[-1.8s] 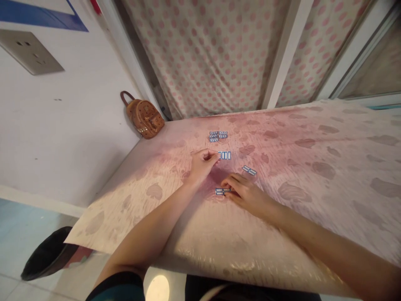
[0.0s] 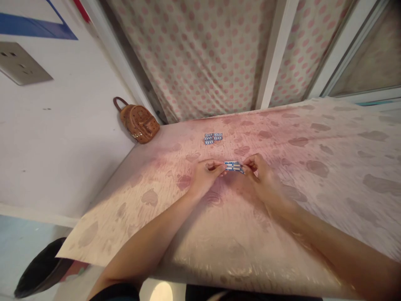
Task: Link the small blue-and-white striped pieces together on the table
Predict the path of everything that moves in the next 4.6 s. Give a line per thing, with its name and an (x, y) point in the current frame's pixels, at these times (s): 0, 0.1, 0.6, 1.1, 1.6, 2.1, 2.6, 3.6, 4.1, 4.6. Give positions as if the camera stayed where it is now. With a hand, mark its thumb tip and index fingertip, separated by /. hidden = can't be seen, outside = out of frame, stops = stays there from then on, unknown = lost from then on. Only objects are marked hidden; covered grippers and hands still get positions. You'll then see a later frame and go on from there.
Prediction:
small stack of blue-and-white striped pieces: (232, 166) (228, 163) (223, 161) (234, 168) (235, 169) (233, 164) (234, 165) (234, 166) (236, 169) (237, 168)
left hand: (227, 165)/(227, 167) (223, 163)/(223, 165) (218, 161)/(218, 163) (229, 167)/(228, 169) (233, 169)/(232, 170) (229, 164)/(227, 165) (231, 166)/(229, 168) (232, 165)/(229, 168) (235, 167)/(232, 171) (235, 168)/(232, 171)
right hand: (245, 167)/(245, 167) (247, 168)/(246, 167) (248, 171)/(243, 171) (244, 168)/(244, 172) (242, 169)/(244, 173) (242, 169)/(244, 166) (244, 167)/(244, 170) (238, 172)/(236, 160) (236, 174)/(230, 164) (237, 174)/(232, 163)

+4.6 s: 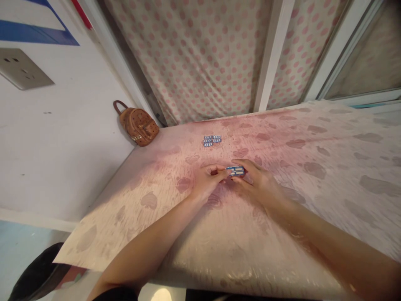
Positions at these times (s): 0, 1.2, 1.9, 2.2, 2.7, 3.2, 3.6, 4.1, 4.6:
small stack of blue-and-white striped pieces: (236, 171) (220, 151) (218, 143) (218, 143) hidden hidden hidden hidden hidden
pile of blue-and-white striped pieces: (212, 140) (212, 140) (212, 140) (215, 139) (217, 142) (218, 150) (218, 151) (222, 158) (219, 162)
left hand: (234, 171)/(231, 173) (215, 152)/(215, 154) unknown
right hand: (236, 176)/(231, 165) (243, 169)/(243, 176) (241, 174)/(239, 180) (241, 176)/(242, 184) (242, 179)/(244, 187) (244, 181)/(242, 189) (243, 181)/(241, 188) (244, 183)/(239, 188) (245, 183)/(243, 191)

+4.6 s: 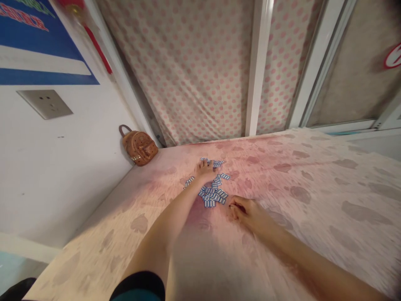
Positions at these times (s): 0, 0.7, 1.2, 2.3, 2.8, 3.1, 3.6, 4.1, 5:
left hand: (220, 167)/(212, 161) (213, 212)/(209, 192) (204, 211)/(201, 193) (205, 172)/(202, 165) (219, 172)/(216, 166) (214, 174)/(212, 167) (220, 175)/(219, 169) (206, 190)/(205, 180) (213, 210)/(213, 195)

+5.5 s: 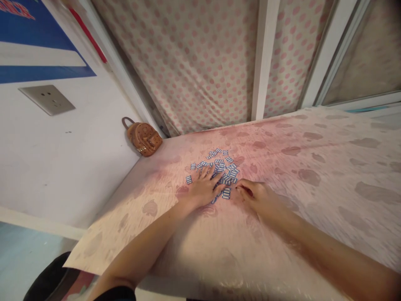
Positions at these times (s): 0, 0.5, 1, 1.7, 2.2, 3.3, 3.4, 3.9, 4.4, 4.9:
pile of blue-and-white striped pieces: (217, 172) (215, 172) (217, 178) (218, 181) (219, 183) (222, 179) stops
left hand: (225, 185)/(223, 172) (245, 201)/(244, 183) (233, 229)/(228, 200) (209, 181)/(206, 169) (230, 211)/(224, 182) (217, 182)/(219, 175) (219, 183)/(221, 177) (224, 186)/(222, 185) (225, 182)/(222, 185) (224, 179)/(225, 181)
right hand: (241, 189)/(237, 195) (244, 181)/(242, 186) (243, 181)/(243, 190) (243, 182)/(243, 190) (243, 181)/(243, 190) (247, 175)/(248, 185) (250, 174)/(251, 183) (246, 178)/(246, 184) (240, 182)/(241, 188) (237, 182)/(240, 187)

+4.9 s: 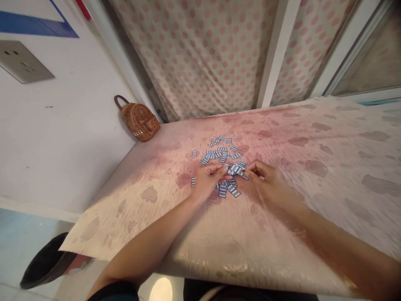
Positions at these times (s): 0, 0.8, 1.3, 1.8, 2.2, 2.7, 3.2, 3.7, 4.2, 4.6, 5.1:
small bunch of blue-and-white striped pieces: (233, 170) (236, 172) (236, 174) (226, 167) (224, 167) (219, 163) (231, 168) stops
blue-and-white striped piece: hidden hidden hidden (246, 171) (246, 171) (244, 159) (234, 165) hidden hidden hidden hidden
left hand: (231, 167)/(230, 169) (238, 172)/(239, 175) (236, 171)/(235, 174) (224, 164)/(224, 167) (222, 164)/(222, 166) (216, 161)/(217, 164) (224, 166)/(224, 168) (225, 166)/(226, 169) (226, 167)/(226, 165) (226, 166)/(228, 169) (227, 166)/(228, 170)
right hand: (245, 171)/(246, 176) (242, 174)/(246, 180) (244, 172)/(244, 178) (246, 175)/(250, 173) (253, 167)/(252, 167) (245, 160)/(246, 164) (234, 168)/(234, 170) (230, 172)/(230, 175) (230, 169)/(231, 177) (232, 174)/(229, 161) (235, 170)/(232, 170)

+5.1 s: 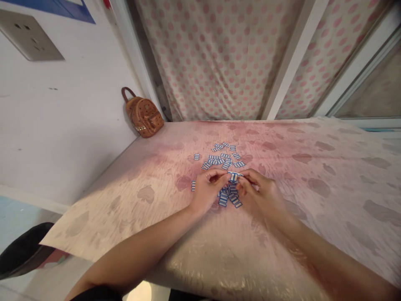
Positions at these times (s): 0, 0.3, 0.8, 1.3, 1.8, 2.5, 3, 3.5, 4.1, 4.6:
small bunch of blue-and-white striped pieces: (234, 177) (235, 178) (228, 170) (224, 168) (222, 167) (223, 169) (230, 176) (234, 179) stops
blue-and-white striped piece: hidden hidden hidden hidden (228, 179) (229, 181) (235, 172) (233, 175) (233, 173) hidden
left hand: (232, 175)/(232, 178) (233, 174)/(233, 180) (223, 168)/(223, 173) (219, 166)/(220, 171) (218, 165)/(219, 169) (219, 167)/(219, 172) (226, 172)/(225, 174) (229, 175)/(228, 177) stops
right hand: (239, 179)/(236, 179) (240, 176)/(239, 186) (251, 182)/(255, 181) (252, 174)/(245, 168) (232, 180)/(231, 180) (234, 177)/(233, 179) (240, 172)/(236, 174) (239, 176)/(232, 174) (238, 174)/(235, 175) (239, 176)/(232, 175)

